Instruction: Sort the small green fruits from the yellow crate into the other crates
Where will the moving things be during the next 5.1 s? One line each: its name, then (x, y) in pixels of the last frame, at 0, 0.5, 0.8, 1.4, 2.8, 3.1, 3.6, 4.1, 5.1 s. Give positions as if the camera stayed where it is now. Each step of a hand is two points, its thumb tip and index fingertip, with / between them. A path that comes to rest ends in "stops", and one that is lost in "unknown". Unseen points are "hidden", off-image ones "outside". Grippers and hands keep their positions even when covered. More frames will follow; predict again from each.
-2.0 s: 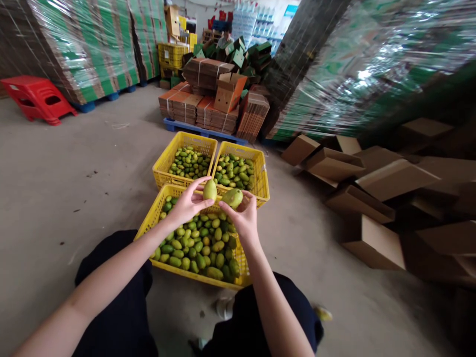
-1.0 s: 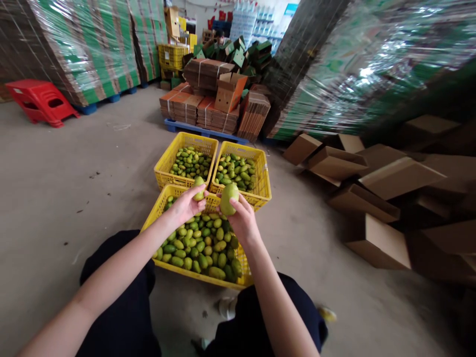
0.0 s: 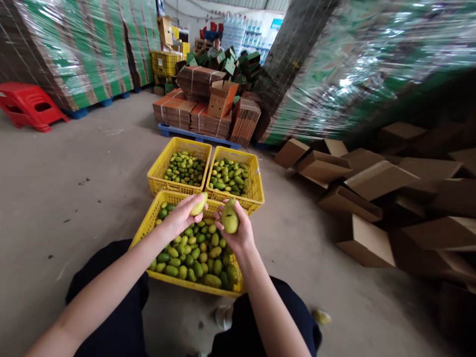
small yellow-green mango: (199, 204) (197, 202) (198, 202) (204, 193) (192, 204) (189, 201) (192, 209) (187, 209) (190, 223)
light green mango with a dark mark: (230, 217) (222, 215) (219, 214) (227, 206) (229, 210) (230, 214) (221, 218) (225, 221) (214, 235)
left hand: (205, 194)/(204, 203) (195, 194)/(206, 196) (196, 196)/(201, 197) (209, 203)/(203, 185) (196, 193)/(200, 192) (191, 186)/(195, 193) (191, 197)/(197, 198) (192, 194)/(196, 198) (197, 197)/(199, 215)
right hand: (233, 201)/(225, 202) (228, 201)/(218, 204) (225, 208)/(218, 205) (213, 210)/(232, 198) (231, 202)/(226, 199) (232, 198)/(228, 204) (223, 200)/(217, 206) (226, 200)/(221, 209) (214, 216)/(204, 227)

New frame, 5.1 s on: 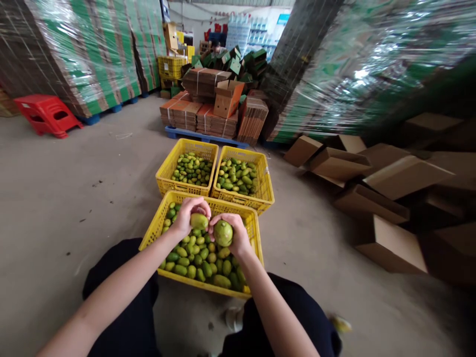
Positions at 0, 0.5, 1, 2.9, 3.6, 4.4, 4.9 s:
small yellow-green mango: (199, 221) (195, 203) (209, 218) hidden hidden hidden hidden
light green mango with a dark mark: (223, 233) (224, 221) (220, 230) hidden hidden hidden hidden
left hand: (205, 196)/(207, 213) (194, 194)/(201, 187) (212, 218)/(223, 214) (178, 239)/(178, 231) (176, 245)/(175, 240) (182, 237)/(182, 230) (218, 257)/(223, 257)
right hand: (222, 214)/(212, 225) (227, 206)/(221, 201) (219, 217)/(217, 218) unknown

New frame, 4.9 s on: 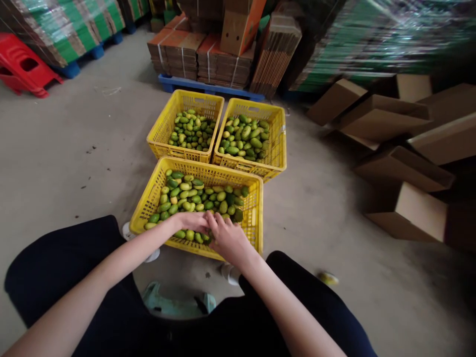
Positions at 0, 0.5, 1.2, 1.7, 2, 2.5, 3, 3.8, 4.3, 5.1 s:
small round green mango: hidden hidden hidden hidden hidden (185, 195) (208, 172) (207, 182) (211, 183) (198, 180)
long dark green mango: hidden hidden hidden hidden hidden (211, 224) (224, 198) (236, 194) (229, 192) (240, 200)
left hand: (214, 227)/(220, 227) (187, 207)/(187, 204) (177, 207)/(178, 205) (168, 208)/(170, 207) (169, 212)/(168, 208) (182, 202)/(189, 192) (212, 187)/(217, 163) (208, 189)/(217, 174) (214, 182)/(215, 177) (195, 160)/(214, 167)
right hand: (216, 244)/(208, 216) (234, 251)/(228, 244) (229, 292)/(238, 304) unknown

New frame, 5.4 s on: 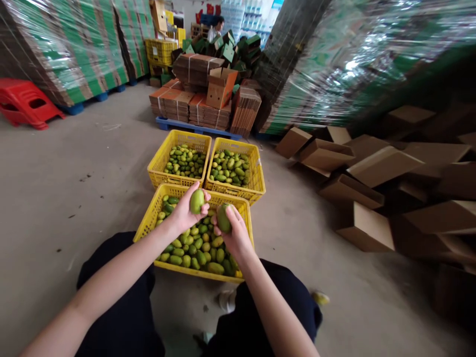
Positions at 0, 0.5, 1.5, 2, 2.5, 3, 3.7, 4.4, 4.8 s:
small round green mango: (196, 201) (193, 203) (201, 204) (204, 201) (206, 202) (207, 201) (197, 202) stops
long dark green mango: (225, 217) (225, 222) (219, 212) (223, 208) (222, 208) (223, 206) (233, 208) (221, 210) (221, 205)
left hand: (202, 182)/(203, 194) (197, 189)/(198, 194) (199, 195)/(204, 196) (213, 209)/(208, 194) (211, 211)/(212, 197) (208, 208)/(211, 194) (199, 189)/(208, 193) (192, 193)/(195, 185) (190, 193)/(198, 189)
right hand: (224, 206)/(224, 211) (229, 202)/(220, 207) (223, 204)/(219, 205) (221, 209)/(223, 199) (218, 213)/(227, 201) (221, 213)/(226, 201) (233, 198)/(223, 195) (234, 195)/(223, 193) (227, 198)/(221, 198)

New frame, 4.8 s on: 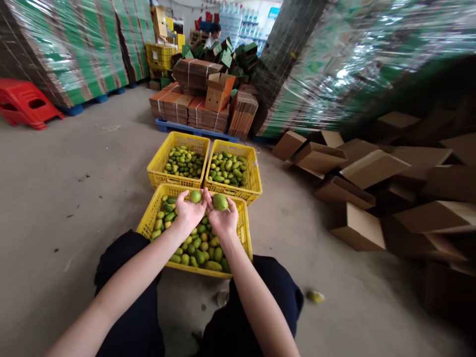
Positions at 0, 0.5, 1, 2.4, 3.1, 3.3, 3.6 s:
small round green mango: (195, 196) (195, 193) (216, 193) (196, 193) (198, 198) stops
long dark green mango: (220, 202) (223, 201) (232, 195) (222, 206) (224, 210) (221, 209) (220, 206)
left hand: (190, 191)/(198, 187) (192, 186)/(200, 189) (219, 203)/(214, 184) (197, 180)/(201, 182) (200, 187)/(204, 191) (198, 189)/(206, 191) (195, 192)/(200, 191)
right hand: (226, 196)/(220, 196) (230, 192)/(223, 193) (223, 202)/(243, 183) (225, 196)/(224, 194) (226, 196)/(224, 197) stops

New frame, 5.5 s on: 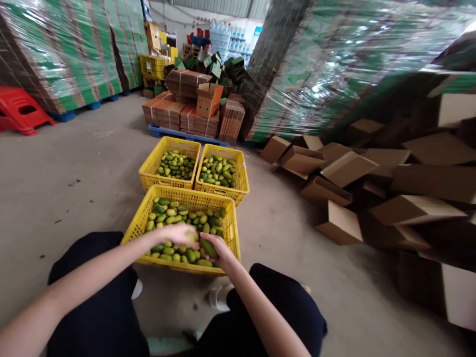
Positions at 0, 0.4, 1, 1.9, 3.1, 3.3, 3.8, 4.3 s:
left hand: (191, 212)/(191, 213) (174, 205)/(174, 204) (175, 227)/(180, 227) unknown

